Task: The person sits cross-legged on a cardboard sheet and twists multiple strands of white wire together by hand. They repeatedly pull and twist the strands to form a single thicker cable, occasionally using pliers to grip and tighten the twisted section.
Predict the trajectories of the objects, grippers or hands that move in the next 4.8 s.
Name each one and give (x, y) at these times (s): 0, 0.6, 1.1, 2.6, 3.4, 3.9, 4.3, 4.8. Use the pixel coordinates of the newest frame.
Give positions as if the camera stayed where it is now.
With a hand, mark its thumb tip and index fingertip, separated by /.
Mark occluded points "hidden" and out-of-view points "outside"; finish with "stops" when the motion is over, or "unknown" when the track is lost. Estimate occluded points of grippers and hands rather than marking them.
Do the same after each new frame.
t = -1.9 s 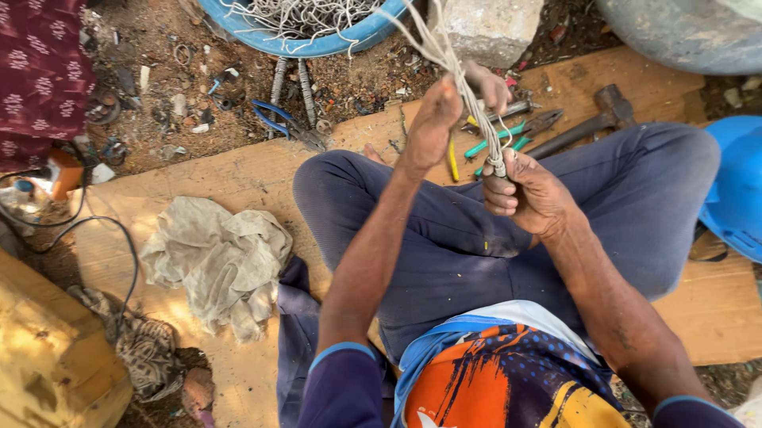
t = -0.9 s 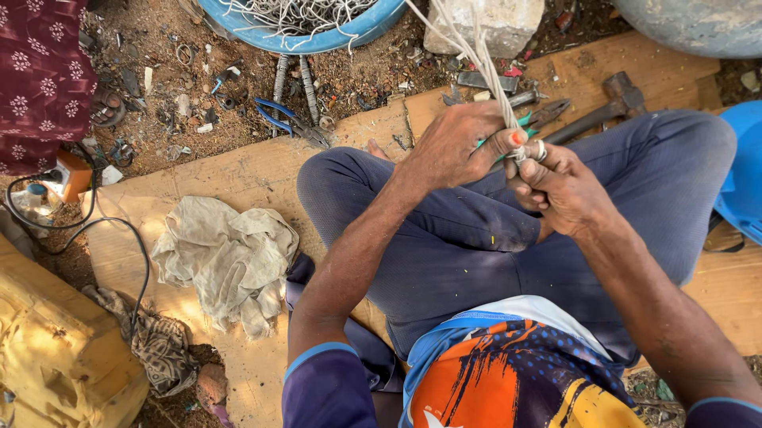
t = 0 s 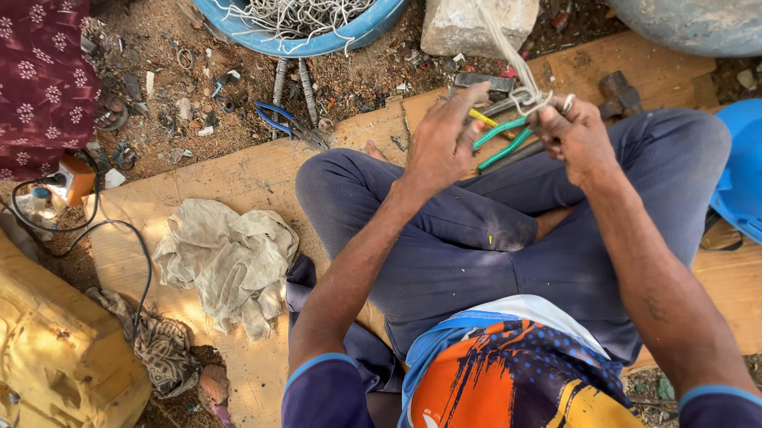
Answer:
bundle of white wire strands: (526, 81) (527, 118) (537, 113) (500, 117) (526, 93) (490, 93) (469, 87) (513, 85)
left hand: (480, 118)/(482, 91) (483, 142)/(482, 152) (466, 165)/(488, 141) (503, 92)/(545, 87) (471, 130)/(470, 134) (445, 152)/(444, 172) (488, 144)/(483, 150) (484, 92)/(473, 89)
right hand: (542, 106)/(534, 121) (538, 163)/(504, 181) (543, 169)/(522, 179) (540, 201)/(530, 214) (557, 142)/(541, 176) (510, 126)/(504, 140) (464, 128)/(474, 128) (511, 119)/(502, 130)

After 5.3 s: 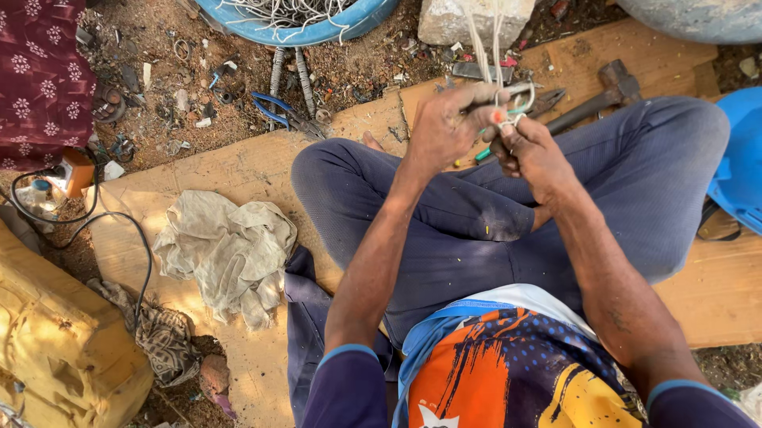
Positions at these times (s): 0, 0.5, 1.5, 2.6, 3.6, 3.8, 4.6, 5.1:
bundle of white wire strands: (498, 83) (469, 67) (575, 76) (604, 40) (538, 87) (495, 73) (536, 78) (543, 76)
left hand: (501, 113)/(503, 98) (479, 82)/(486, 78) (522, 121)/(537, 154) (515, 127)/(514, 112) (508, 155)/(516, 185) (475, 134)/(499, 154) (494, 122)/(506, 128) (500, 129)/(500, 127)
right hand: (504, 123)/(494, 135) (531, 106)/(522, 103) (604, 39)/(605, 51) (511, 53)/(542, 22) outside (645, 52)/(624, 22) (553, 115)/(529, 115) (527, 124)/(520, 138)

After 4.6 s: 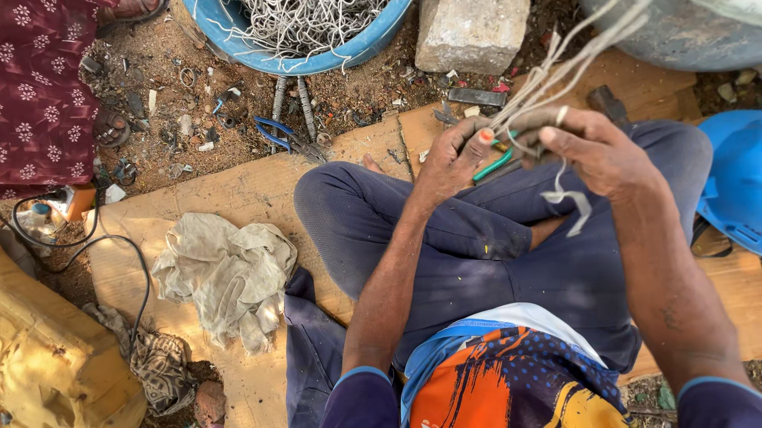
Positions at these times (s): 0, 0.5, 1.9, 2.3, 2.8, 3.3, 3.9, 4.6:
bundle of white wire strands: (530, 95) (537, 92) (529, 100) (541, 100) (544, 99) (552, 131) (503, 89) (518, 90)
left hand: (490, 135)/(502, 142) (496, 142)/(497, 141) (480, 143)/(481, 151) (497, 151)/(494, 149) (490, 151)/(484, 147) (484, 180)/(478, 179) (469, 145)/(473, 154) (480, 132)/(474, 129)
right hand: (547, 130)/(524, 129) (522, 138)/(516, 151) (614, 50)/(621, 32) (601, 40)/(622, 42) (611, 44)/(613, 45) (592, 80)/(588, 85) (575, 28)/(585, 25) (650, 31)/(653, 32)

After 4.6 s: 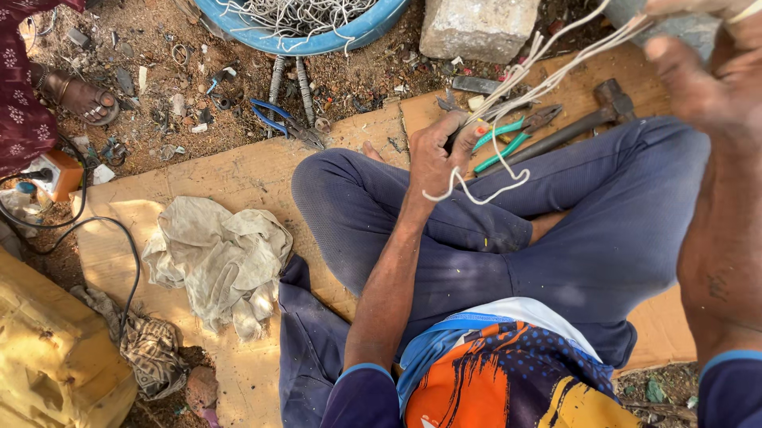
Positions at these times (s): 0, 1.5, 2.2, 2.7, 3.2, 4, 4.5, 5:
bundle of white wire strands: (524, 86) (493, 82) (421, 75) (477, 57) (471, 71) (514, 97) (492, 73) (506, 59)
left hand: (483, 128)/(476, 125) (476, 129)/(481, 140) (442, 116)/(439, 120) (483, 82)/(493, 80) (479, 94)/(499, 103) (507, 107)/(502, 101) (496, 100)/(472, 83) (477, 95)/(490, 89)
right hand: (661, 30)/(663, 30) (512, 117)/(494, 85) (649, 20)/(644, 28) (561, 94)/(559, 43) (556, 76)/(533, 68) (591, 51)/(554, 79) (556, 23)/(537, 50) outside

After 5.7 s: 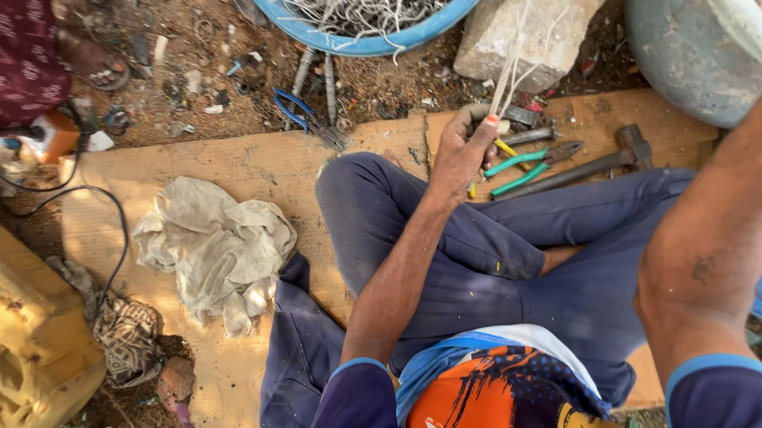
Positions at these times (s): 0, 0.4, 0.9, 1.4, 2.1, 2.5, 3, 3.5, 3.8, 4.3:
bundle of white wire strands: (502, 89) (500, 95) (519, 112) (575, 137) (589, 139) (574, 140) (588, 160) (568, 153) (568, 155) (587, 149)
left hand: (496, 118)/(501, 114) (497, 117)/(506, 106) (515, 115)/(521, 101) (567, 97)/(592, 80) (577, 108)/(607, 98) (571, 121)/(597, 95) (578, 154)/(600, 153) (570, 149)/(566, 153) (576, 160)/(560, 166) (596, 165)/(587, 149)
right hand: (623, 11)/(601, 25) (573, 30)/(557, 48) (530, 177)/(541, 163) (590, 215)/(605, 199) (632, 211)/(614, 192) (639, 193)/(638, 181) (668, 102)/(642, 88) (668, 120)/(653, 128) (637, 150)/(620, 145) (624, 103)/(634, 95)

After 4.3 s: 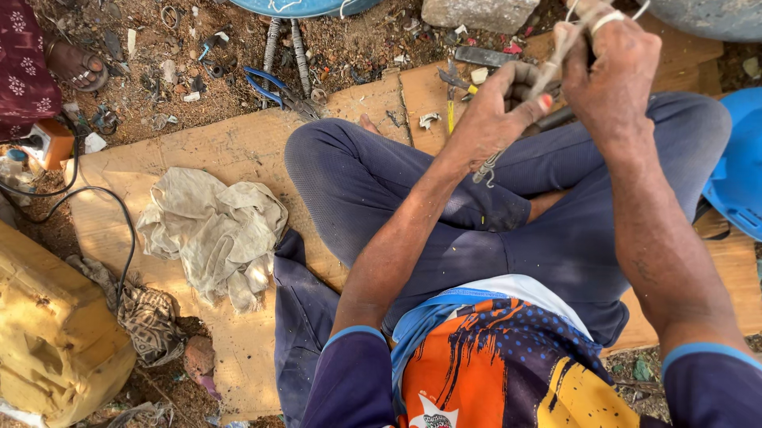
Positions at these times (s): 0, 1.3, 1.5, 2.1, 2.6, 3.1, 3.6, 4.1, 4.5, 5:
bundle of white wire strands: (538, 86) (547, 105) (549, 103) (557, 91) (559, 99) (567, 85) (588, 88) (601, 108) (582, 94) (569, 73)
left hand: (550, 101)/(543, 87) (557, 83)/(558, 85) (557, 82)/(562, 79) (570, 75)/(569, 88) (562, 85)/(569, 88) (560, 102)/(551, 95) (551, 98)/(549, 99) (535, 98)/(541, 97) (560, 120)/(568, 119) (549, 104)/(557, 97)
right hand: (566, 29)/(576, 18) (599, 29)/(585, 38) (608, 36)/(592, 37) (626, 55)/(608, 79) (638, 50)/(613, 66) (635, 52)/(615, 47) (632, 63)/(607, 70) (625, 83)/(620, 120) (595, 89)/(589, 122) (643, 36)/(597, 45)

